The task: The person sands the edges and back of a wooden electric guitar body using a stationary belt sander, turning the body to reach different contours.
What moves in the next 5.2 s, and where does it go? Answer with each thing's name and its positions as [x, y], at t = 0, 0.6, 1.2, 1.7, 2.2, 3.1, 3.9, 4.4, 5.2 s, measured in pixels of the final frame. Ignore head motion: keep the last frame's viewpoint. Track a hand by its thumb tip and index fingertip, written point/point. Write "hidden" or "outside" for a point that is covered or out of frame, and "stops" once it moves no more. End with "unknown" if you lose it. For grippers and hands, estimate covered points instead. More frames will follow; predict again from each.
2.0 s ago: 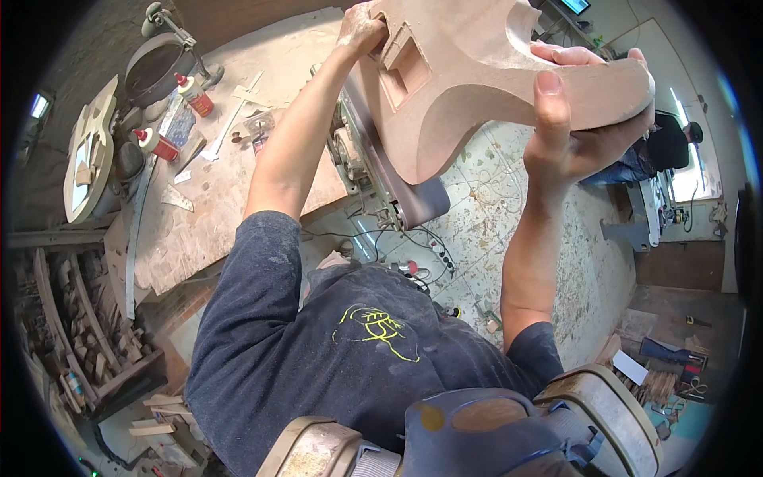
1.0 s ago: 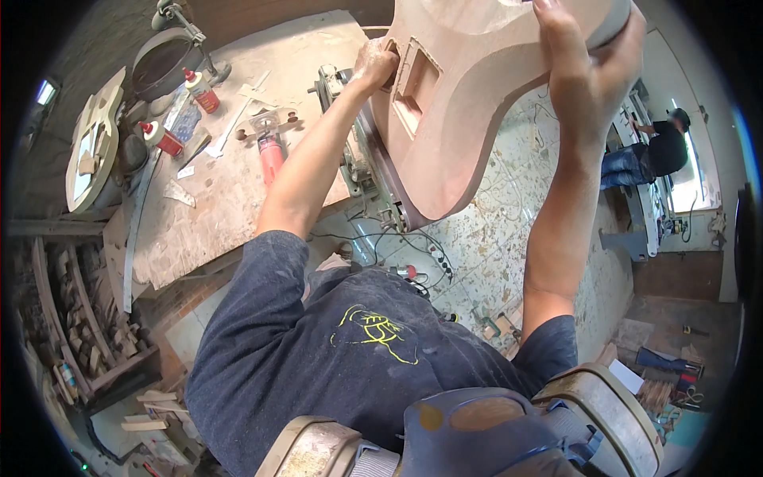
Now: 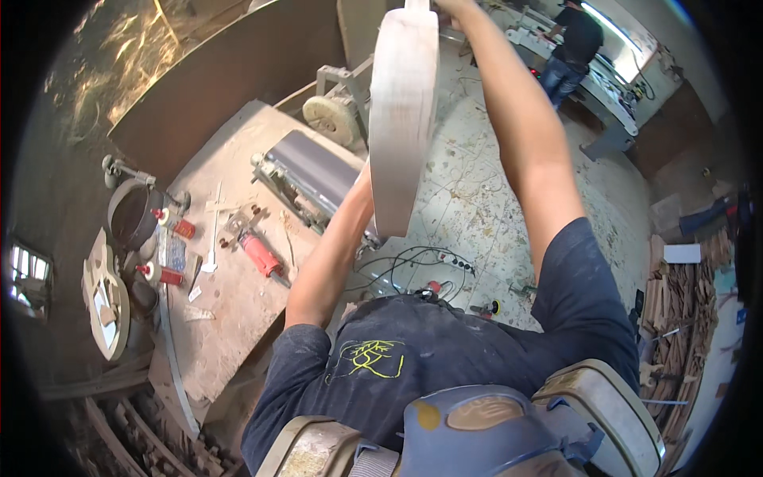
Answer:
wooden electric guitar body: [403, 107] [506, 131] [507, 149] [510, 128] [447, 116] [346, 112] [343, 113] [365, 120] [412, 139]
left hand: [404, 138]/[416, 131] [484, 174]/[503, 178] [494, 201]/[517, 212] [439, 101]/[474, 115] [320, 69]/[332, 62] [278, 80]/[303, 87] [271, 77]/[299, 83] [275, 73]/[298, 85] [337, 74]/[336, 56]
right hand: outside/[408, 3] [505, 167]/[471, 165] [522, 202]/[498, 197] [533, 196]/[506, 170] [475, 151]/[492, 124] [338, 143]/[361, 111] [342, 153]/[363, 124] [359, 168]/[375, 145] [402, 200]/[414, 178]

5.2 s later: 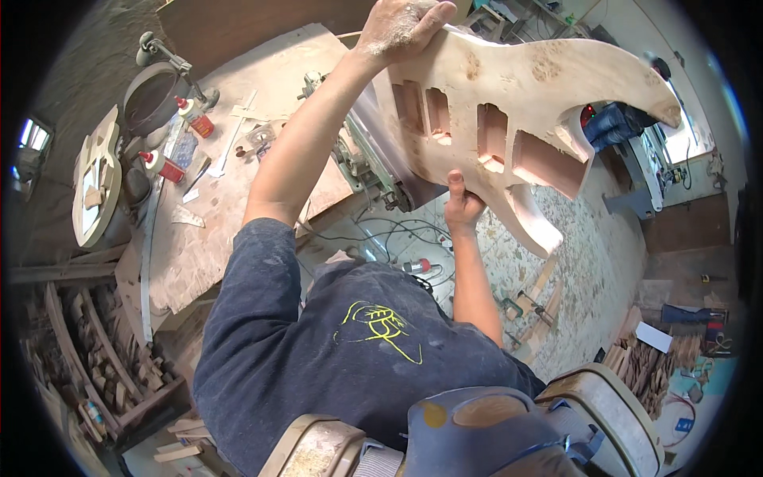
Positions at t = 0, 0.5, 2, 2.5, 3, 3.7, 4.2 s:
wooden electric guitar body: [483, 119] [487, 94] [545, 107] [547, 106] [538, 99] [444, 85] [473, 108]
left hand: [434, 28]/[442, 11] [379, 83]/[356, 79] [438, 164]/[448, 148] [441, 161]/[450, 148] [375, 45]/[401, 43] [367, 14]/[394, 28] outside/[414, 17]
right hand: [449, 172]/[465, 156] [529, 130]/[537, 113] [605, 165]/[601, 143] [612, 165]/[607, 142] [594, 156]/[596, 135] [460, 119]/[478, 105] [463, 174]/[474, 158]

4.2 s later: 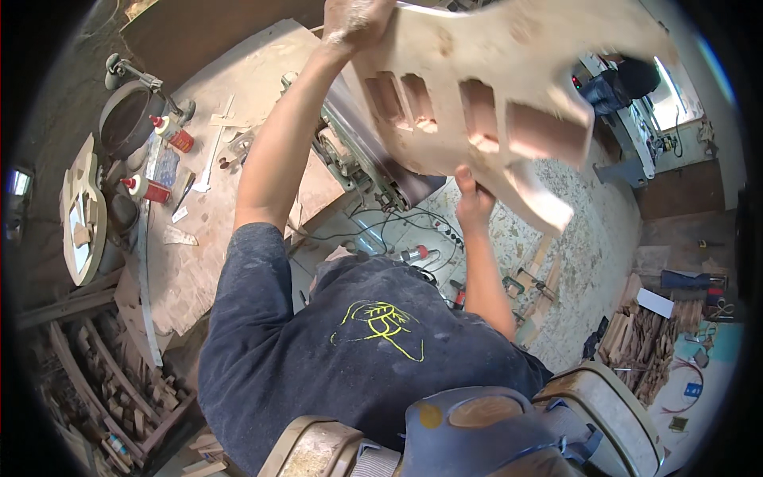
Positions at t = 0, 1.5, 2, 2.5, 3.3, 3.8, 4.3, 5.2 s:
wooden electric guitar body: [465, 101] [464, 180] [475, 195] [498, 195] [470, 120] [435, 93] [445, 90] [474, 183]
left hand: outside/[394, 7] [533, 192]/[502, 148] [554, 187]/[519, 146] [540, 104]/[507, 91] [395, 2]/[405, 28] [354, 31]/[377, 43] [361, 9]/[371, 32] [554, 180]/[517, 144]
right hand: [459, 170]/[468, 151] [424, 235]/[433, 212] [446, 266]/[449, 254] [489, 284]/[505, 267] [565, 242]/[575, 201] [558, 108]/[565, 91] [568, 162]/[577, 139] [434, 248]/[452, 230]

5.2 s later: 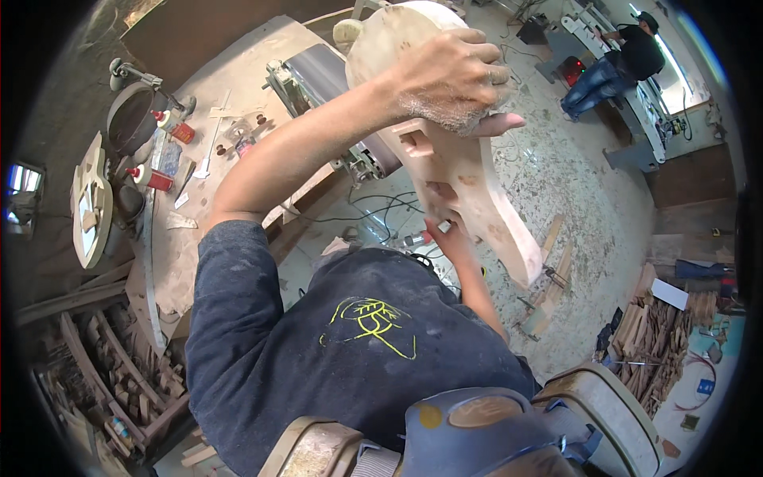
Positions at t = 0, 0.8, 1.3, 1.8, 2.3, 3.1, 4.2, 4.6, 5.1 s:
wooden electric guitar body: [451, 145] [450, 154] [470, 155] [457, 114] [439, 91] [381, 43] [461, 86] [473, 113] [506, 136]
left hand: [520, 120]/[476, 89] [516, 135]/[476, 107] [508, 60]/[468, 52] outside [373, 0]/[383, 15] [324, 29]/[340, 25] [475, 127]/[472, 145] [469, 159]/[455, 199] [442, 18]/[459, 61]
right hand: [424, 223]/[443, 204] [431, 234]/[442, 223] [473, 261]/[491, 236] [525, 262]/[546, 230] [573, 183]/[591, 146] outside [552, 65]/[553, 48] [543, 206]/[555, 162] [492, 248]/[497, 229]

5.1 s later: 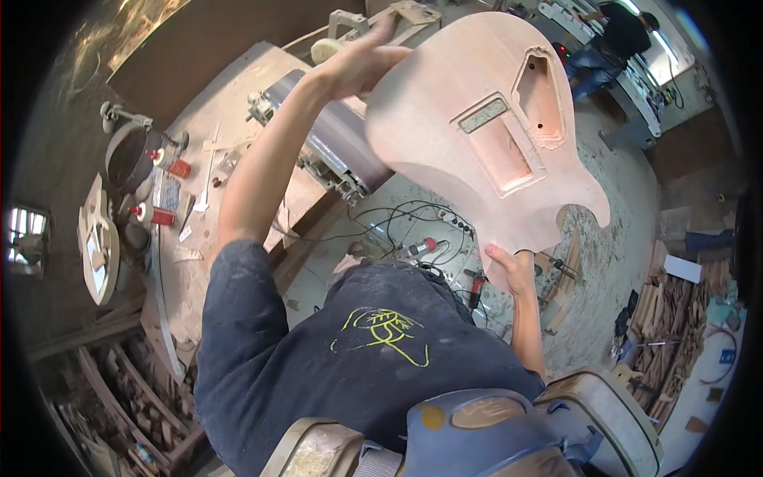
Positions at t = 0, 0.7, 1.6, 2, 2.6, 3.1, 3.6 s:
wooden electric guitar body: [489, 137] [427, 146] [430, 148] [438, 139] [431, 103] [379, 66] [352, 56]
left hand: [401, 28]/[429, 68] [341, 54]/[349, 53] [362, 56]/[353, 43] [338, 57]/[355, 62] [304, 70]/[339, 70] [285, 3]/[302, 17] [263, 15]/[293, 28]
right hand: [486, 253]/[492, 233] [450, 245]/[464, 236] [424, 245]/[435, 229] [467, 259]/[482, 243] [529, 237]/[542, 196] [504, 147]/[519, 97] [472, 57]/[461, 10]

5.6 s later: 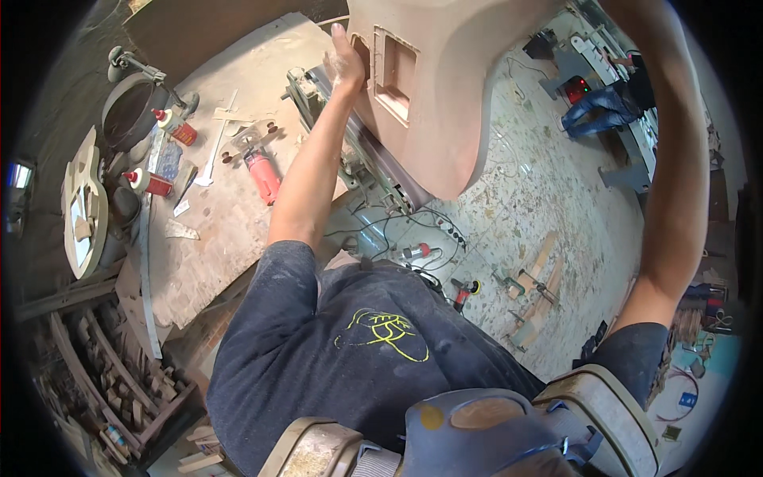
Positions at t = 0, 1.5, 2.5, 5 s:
wooden electric guitar body: [429, 66] [491, 122] [435, 66] [445, 165]
left hand: [331, 26]/[350, 29] [429, 3]/[423, 6] outside/[364, 10] [443, 192]/[436, 180]
right hand: outside [557, 278]/[575, 261] [605, 116]/[604, 92] unknown

